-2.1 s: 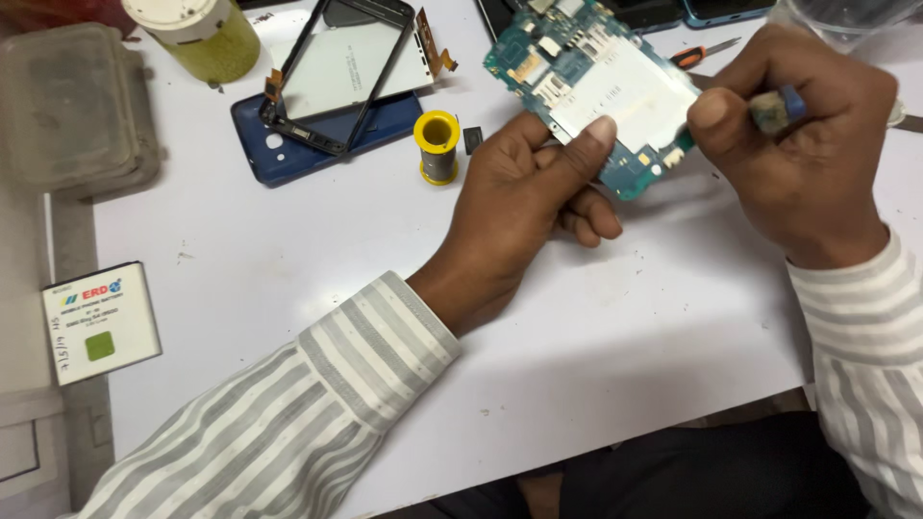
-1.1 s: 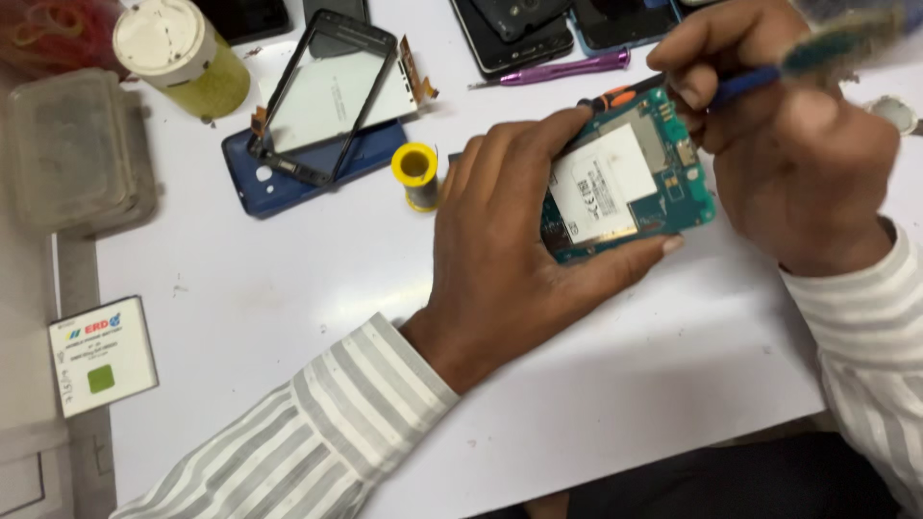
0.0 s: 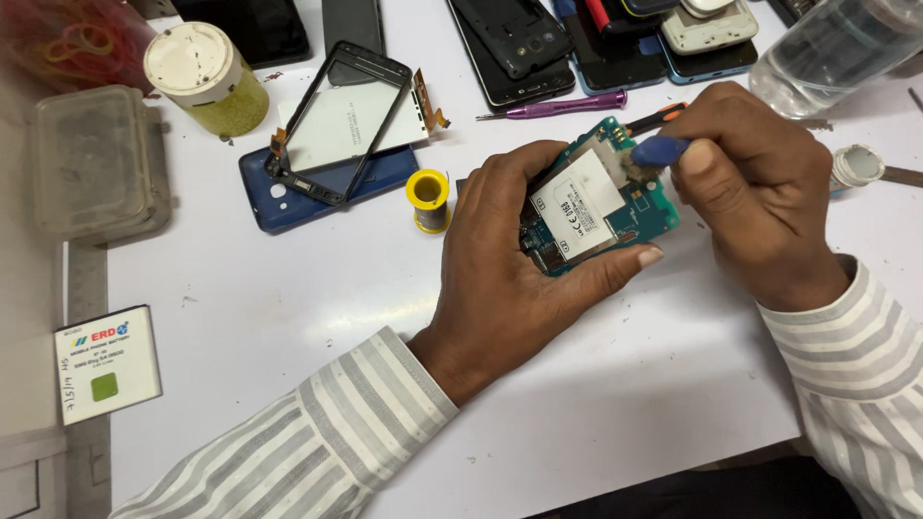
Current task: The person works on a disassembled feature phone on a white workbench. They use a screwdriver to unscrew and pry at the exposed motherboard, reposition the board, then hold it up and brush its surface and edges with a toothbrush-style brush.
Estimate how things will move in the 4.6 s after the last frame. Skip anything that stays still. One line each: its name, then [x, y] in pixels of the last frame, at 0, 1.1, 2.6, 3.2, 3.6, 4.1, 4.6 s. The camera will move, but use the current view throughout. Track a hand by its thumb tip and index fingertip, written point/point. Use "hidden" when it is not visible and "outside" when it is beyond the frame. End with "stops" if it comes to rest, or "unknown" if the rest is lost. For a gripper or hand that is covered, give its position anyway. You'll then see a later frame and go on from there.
blue toothbrush-style brush: [681, 147] [671, 139] [720, 112] [687, 152] [673, 142] [674, 130] [678, 141]
right hand: [688, 150]/[659, 150] [681, 139]/[660, 137] [732, 121]/[698, 124] [695, 150]/[674, 151] [676, 147]/[667, 147] [679, 135]/[669, 136] [684, 153]/[657, 142]

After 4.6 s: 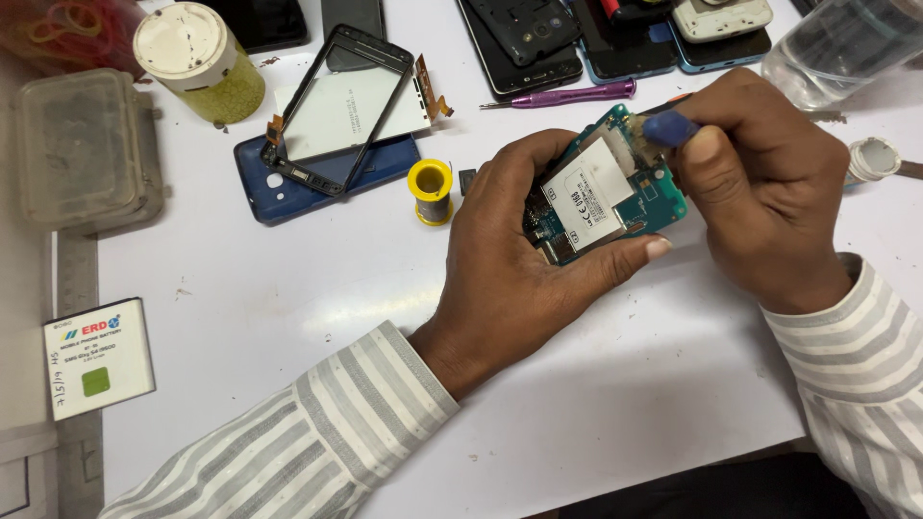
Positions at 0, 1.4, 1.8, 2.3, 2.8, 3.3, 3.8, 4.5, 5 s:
blue toothbrush-style brush: [688, 131] [681, 132] [681, 139] [676, 126] [702, 122] [687, 133] [688, 133] [689, 141] [690, 104]
right hand: [694, 143]/[665, 132] [684, 140]/[661, 136] [680, 140]/[664, 138] [681, 130]/[664, 128] [726, 123]/[686, 128] [708, 126]/[675, 138] [704, 129]/[677, 144] [704, 133]/[678, 144] [703, 105]/[687, 129]

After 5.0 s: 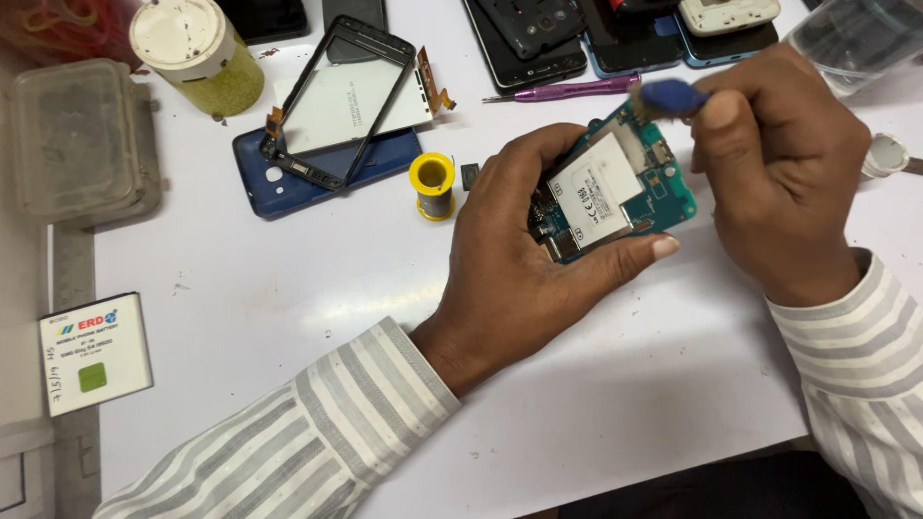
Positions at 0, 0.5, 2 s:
blue toothbrush-style brush: [695, 99] [698, 125] [694, 122]
right hand: [708, 100]/[691, 125] [717, 130]/[685, 132] [705, 131]/[669, 130]

